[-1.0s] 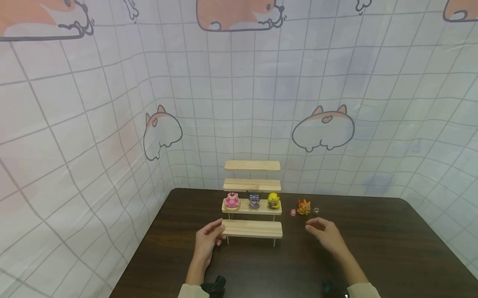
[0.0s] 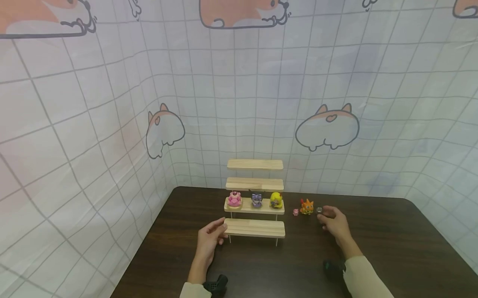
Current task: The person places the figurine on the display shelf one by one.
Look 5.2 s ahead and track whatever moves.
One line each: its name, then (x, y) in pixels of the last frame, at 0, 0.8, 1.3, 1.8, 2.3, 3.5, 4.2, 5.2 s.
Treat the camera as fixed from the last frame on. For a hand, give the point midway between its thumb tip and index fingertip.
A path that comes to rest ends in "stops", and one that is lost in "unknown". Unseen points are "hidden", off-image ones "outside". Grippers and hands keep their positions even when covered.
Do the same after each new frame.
tiny gray figurine: (320, 210) (319, 210) (319, 211) (319, 212) (321, 214) (317, 206) (302, 201) (268, 211)
right hand: (317, 210) (315, 208) (315, 209) (315, 210) (316, 211) (312, 202) (297, 198) (264, 208)

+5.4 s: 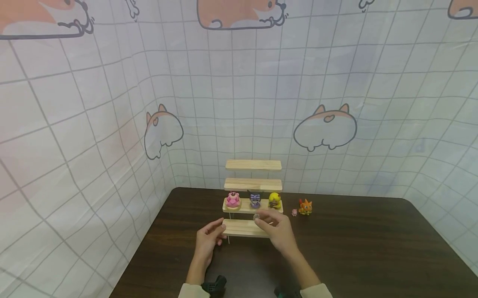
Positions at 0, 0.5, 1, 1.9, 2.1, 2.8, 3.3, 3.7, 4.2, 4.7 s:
tiny gray figurine: (257, 216) (248, 222) (238, 223) (233, 221) stops
right hand: (254, 213) (245, 218) (236, 220) (231, 218) (231, 218) (230, 219) (231, 220) (236, 221) (248, 226) (276, 219)

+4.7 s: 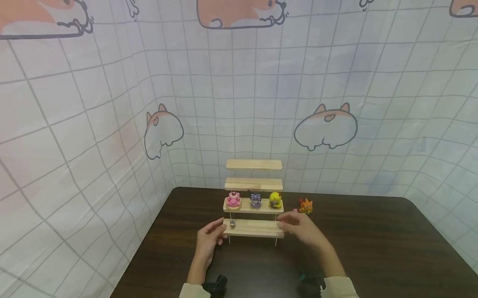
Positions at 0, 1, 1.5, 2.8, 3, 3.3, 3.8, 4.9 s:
right hand: (276, 218) (311, 205) (307, 204) (305, 204) (305, 203) (306, 204) (309, 206) (314, 206)

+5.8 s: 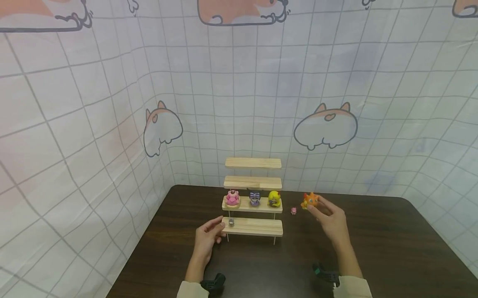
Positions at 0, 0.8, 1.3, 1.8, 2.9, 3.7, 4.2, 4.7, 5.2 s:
orange spiky figurine: (310, 200) (300, 195) (283, 199) (269, 207) (252, 220) stops
right hand: (310, 197) (300, 193) (283, 198) (267, 206) (251, 218) (252, 217) (252, 217) (253, 217) (264, 222)

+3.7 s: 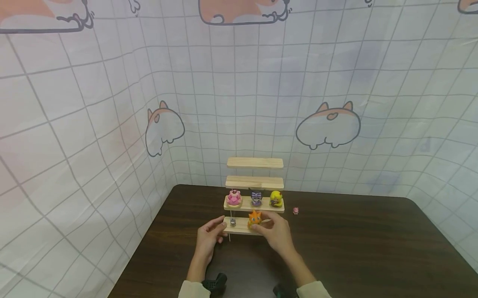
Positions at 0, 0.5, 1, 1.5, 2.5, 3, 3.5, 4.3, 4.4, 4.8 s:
right hand: (254, 217) (254, 217) (254, 217) (266, 222) (299, 212) (297, 212) (294, 209) stops

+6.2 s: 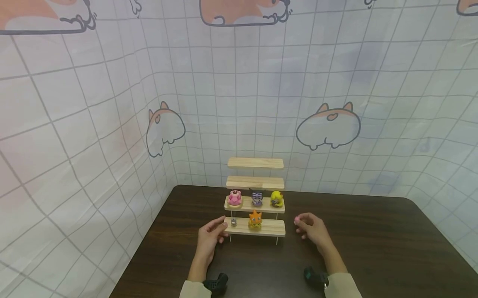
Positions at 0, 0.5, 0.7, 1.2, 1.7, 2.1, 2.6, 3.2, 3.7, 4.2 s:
tiny pink figurine: (297, 219) (297, 219) (297, 218) (295, 216) (292, 214) (285, 215) (279, 219) (276, 222) stops
right hand: (293, 216) (294, 216) (293, 215) (292, 212) (288, 210) (282, 212) (276, 216) (273, 220) stops

